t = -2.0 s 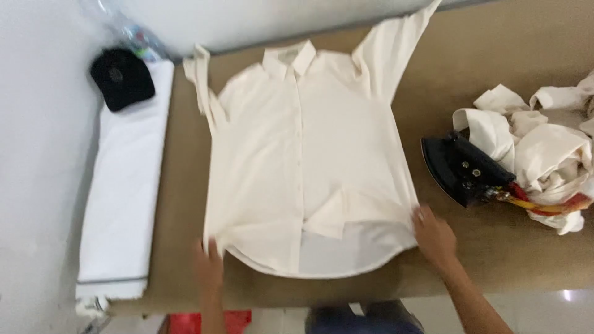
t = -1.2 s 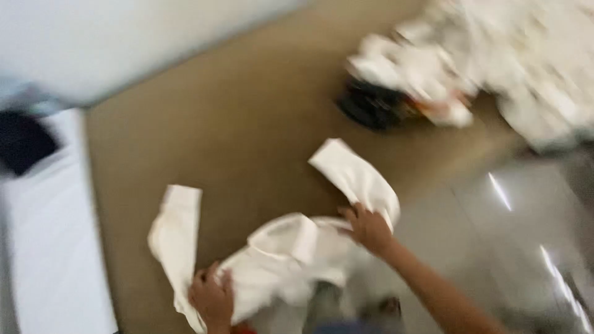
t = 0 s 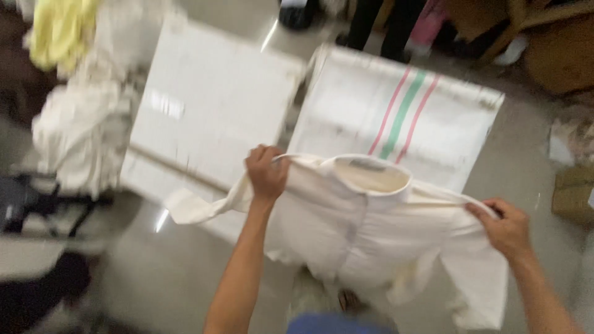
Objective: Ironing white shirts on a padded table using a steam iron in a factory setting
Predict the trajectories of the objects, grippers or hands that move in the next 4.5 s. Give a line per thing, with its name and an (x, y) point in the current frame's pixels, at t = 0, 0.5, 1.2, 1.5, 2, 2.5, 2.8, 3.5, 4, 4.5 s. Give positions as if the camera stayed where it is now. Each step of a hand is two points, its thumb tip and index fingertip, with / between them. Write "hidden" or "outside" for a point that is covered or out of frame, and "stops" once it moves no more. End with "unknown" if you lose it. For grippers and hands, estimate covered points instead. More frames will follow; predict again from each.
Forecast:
cream button-up shirt: (357, 232) (378, 162) (381, 164) (381, 164) hidden hidden hidden hidden hidden hidden
left hand: (285, 159)/(282, 158) (362, 170)/(358, 147) (321, 269)/(308, 251) outside outside outside outside outside outside outside
right hand: (469, 208)/(476, 211) (378, 185)/(390, 166) (367, 267)/(361, 243) unknown

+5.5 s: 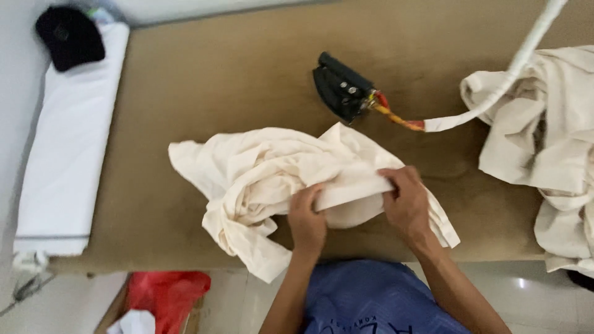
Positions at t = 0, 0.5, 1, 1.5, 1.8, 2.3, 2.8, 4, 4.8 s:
cream button-up shirt: (288, 181) (265, 191) (272, 190) (271, 190) (265, 190) (261, 233) (281, 283) outside (224, 230)
left hand: (323, 198)/(321, 185) (270, 177)/(295, 169) (305, 207)/(303, 193) (327, 202)/(316, 198) (319, 215)/(311, 209) (271, 295)/(266, 297) outside outside (182, 212)/(177, 189)
right hand: (386, 181)/(378, 170) (361, 154)/(333, 164) (345, 202)/(336, 192) (335, 200)/(348, 195) (339, 205)/(350, 204) (358, 255)/(363, 271) outside (425, 322)/(426, 308) (413, 197)/(415, 207)

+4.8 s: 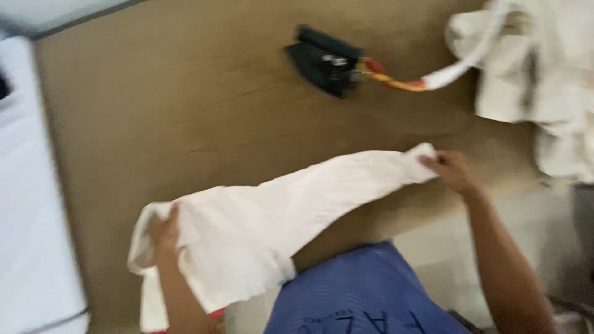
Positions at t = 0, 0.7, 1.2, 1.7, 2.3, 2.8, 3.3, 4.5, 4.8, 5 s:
cream button-up shirt: (237, 241) (226, 246) (225, 248) (215, 247) (222, 252) (222, 252) (222, 252) (222, 252) (229, 251) (219, 242)
black steam iron: (325, 61) (325, 61) (325, 61) (325, 61) (325, 61) (325, 61) (420, 116) (348, 173) (315, 212) (280, 186)
left hand: (180, 233)/(167, 209) (153, 187)/(140, 202) (162, 185)/(161, 192) (284, 185)/(263, 169) (421, 165)/(404, 139) (417, 169)/(401, 140) (410, 168)/(389, 138) (235, 223)/(219, 217) (189, 191)/(171, 193) (182, 191)/(177, 187)
right hand: (424, 160)/(426, 169) (444, 155)/(432, 136) (436, 154)/(429, 136) (432, 134)/(441, 143) (436, 134)/(450, 139) (333, 49)/(346, 32) (408, 107)/(424, 106) (324, 172)/(348, 171) (296, 218)/(308, 199) (258, 189)/(279, 177)

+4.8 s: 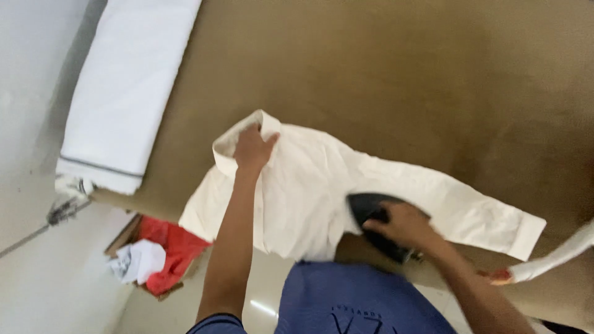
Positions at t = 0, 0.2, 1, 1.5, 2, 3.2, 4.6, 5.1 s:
cream button-up shirt: (274, 209) (275, 196) (269, 207) (281, 215) (393, 194) outside (476, 238) (479, 231)
black steam iron: (385, 225) (373, 189) (320, 165) (462, 231) (463, 216) (451, 74) (451, 74) (444, 63)
left hand: (276, 137)/(257, 129) (274, 134)/(267, 127) (208, 169)/(197, 162) (240, 190)/(233, 189) (372, 168)/(350, 172) (333, 277)/(346, 267) (426, 152)/(407, 152) (427, 150)/(416, 143)
right hand: (366, 220)/(379, 209) (349, 174)/(366, 174) (289, 148)/(313, 153) (457, 213)/(472, 222) (462, 218)/(467, 206) outside (477, 151)/(485, 157) (443, 41)/(454, 43)

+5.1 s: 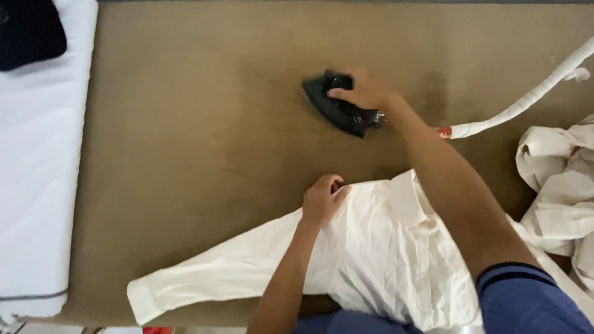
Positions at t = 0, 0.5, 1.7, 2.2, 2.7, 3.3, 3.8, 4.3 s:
cream button-up shirt: (408, 269) (434, 283) outside outside outside outside (215, 325) (215, 325)
black steam iron: (341, 104) (377, 233) (358, 127) (358, 127) (339, 134) (171, 325) outside (248, 244)
left hand: (349, 188)/(340, 181) (342, 188)/(336, 177) (132, 280)/(134, 276) (133, 290)/(139, 275) (146, 287)/(142, 271) (136, 299)/(128, 271) outside/(55, 321) (156, 275)/(142, 264)
right hand: (327, 89)/(342, 85) (363, 207)/(381, 213) (335, 217)/(352, 187) (322, 220)/(327, 189) (335, 118)/(352, 129) (162, 323)/(194, 294) (78, 323)/(102, 306) (252, 210)/(279, 214)

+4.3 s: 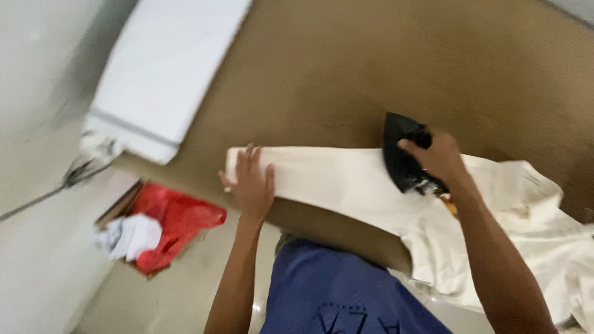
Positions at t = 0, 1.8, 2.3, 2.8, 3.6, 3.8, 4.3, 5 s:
cream button-up shirt: (497, 250) (416, 303) (413, 202) (413, 202) (398, 207) (394, 206) (428, 194) (427, 181)
black steam iron: (411, 155) (496, 87) (496, 87) (496, 87) (496, 87) (496, 87) (496, 87) (485, 76)
left hand: (271, 164)/(259, 150) (320, 259)/(322, 258) (359, 101)/(338, 62) (285, 96)/(263, 65) (272, 213)/(265, 212) (272, 214)/(261, 211) (430, 126)/(431, 112) (429, 98)/(423, 79)
right hand: (399, 134)/(419, 148) outside (542, 181)/(570, 168) outside (509, 299)/(509, 308) (492, 290)/(494, 299) (464, 132)/(468, 115) (483, 57)/(497, 45)

